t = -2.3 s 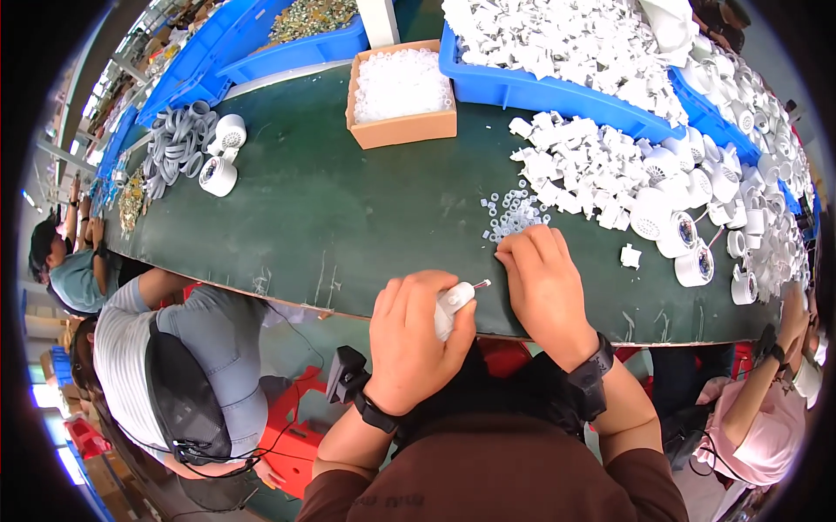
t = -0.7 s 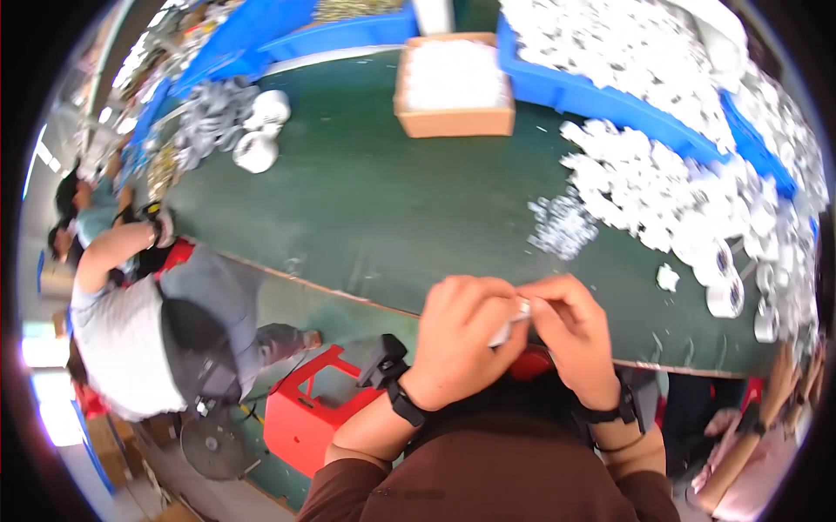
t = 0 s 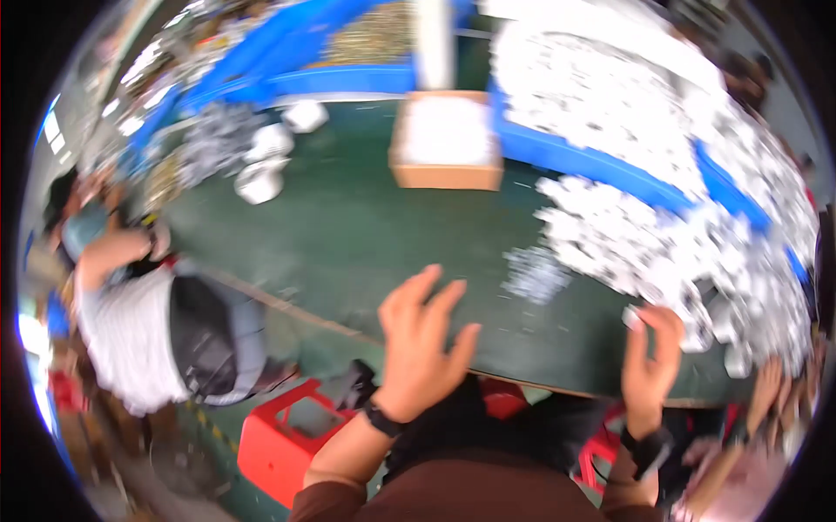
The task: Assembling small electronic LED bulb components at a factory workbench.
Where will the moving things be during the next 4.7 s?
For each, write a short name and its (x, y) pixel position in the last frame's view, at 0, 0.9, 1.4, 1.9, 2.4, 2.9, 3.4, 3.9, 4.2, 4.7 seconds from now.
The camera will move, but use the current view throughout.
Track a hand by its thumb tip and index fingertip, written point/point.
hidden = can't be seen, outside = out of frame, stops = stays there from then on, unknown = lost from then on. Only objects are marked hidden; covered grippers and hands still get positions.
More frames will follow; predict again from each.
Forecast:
white round bulb housing with wire: (681, 304) (681, 304) (681, 304) (681, 304) (681, 304) (686, 306) (635, 334) (489, 353) (491, 354) (492, 363)
white round housing with vented back: hidden (658, 267) (700, 263) hidden hidden hidden hidden hidden hidden hidden
small white plastic clip: hidden hidden hidden (716, 284) (651, 238) (654, 218) stops
left hand: (463, 328)/(456, 285) (463, 321)/(465, 294) (462, 324)/(464, 298) (462, 320)/(465, 300) (463, 323)/(467, 301) (465, 325)/(468, 302) (491, 365)/(495, 334) (498, 363)/(500, 322) (491, 353)/(498, 331) (502, 357)/(503, 344)
right hand: (638, 326)/(646, 312) (648, 290)/(679, 252) (693, 277)/(714, 264) (706, 281)/(723, 257) (651, 250)/(645, 226) (677, 311)/(696, 280) (611, 363)/(653, 315) (517, 377)/(535, 329) (520, 362)/(519, 350) (519, 363)/(518, 354)

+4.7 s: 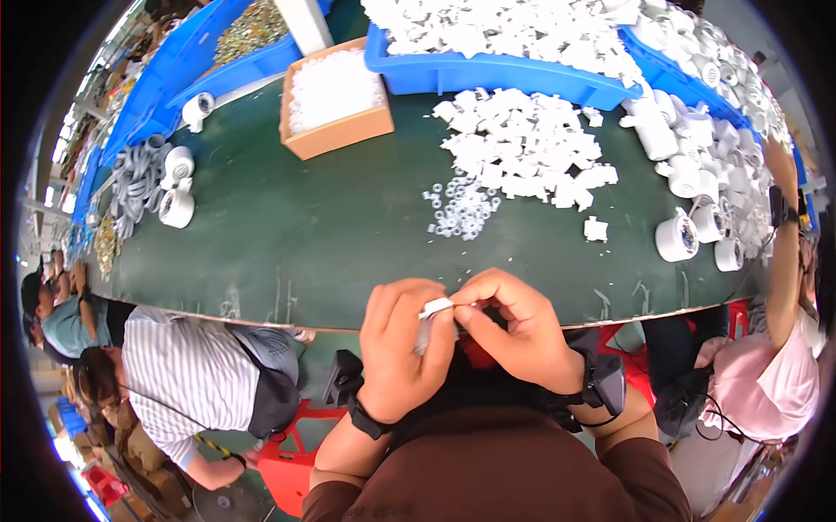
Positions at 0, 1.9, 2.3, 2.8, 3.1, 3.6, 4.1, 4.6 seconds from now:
white round bulb housing with wire: (431, 322) (433, 304) (430, 302) (416, 320) (434, 313) (444, 313) (443, 319) (443, 320)
left hand: (441, 313)/(438, 298) (427, 319)/(427, 279) (431, 316)/(429, 280) (427, 316)/(417, 285) (435, 313)/(432, 286) (445, 313)/(442, 285) (445, 315)/(436, 290) (440, 315)/(431, 303)
right hand: (465, 314)/(459, 305) (438, 326)/(437, 286) (435, 323)/(439, 290) (450, 319)/(445, 285) (484, 246)/(480, 238) (473, 297)/(462, 282) (453, 299)/(447, 291) (456, 298)/(440, 288)

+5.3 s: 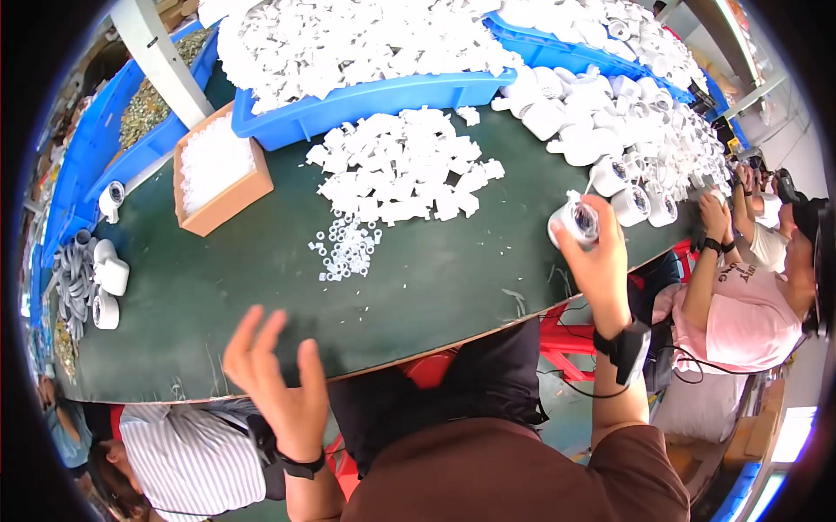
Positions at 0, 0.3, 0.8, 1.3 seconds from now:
white round bulb housing with wire: (575, 224) (401, 337) (323, 364) (317, 358)
left hand: (303, 349)/(279, 320) (392, 363)/(367, 313) (372, 352)/(354, 319) (351, 345)/(350, 328)
right hand: (557, 229)/(581, 200) (424, 358)/(421, 299) (381, 362)/(353, 335) (368, 342)/(363, 332)

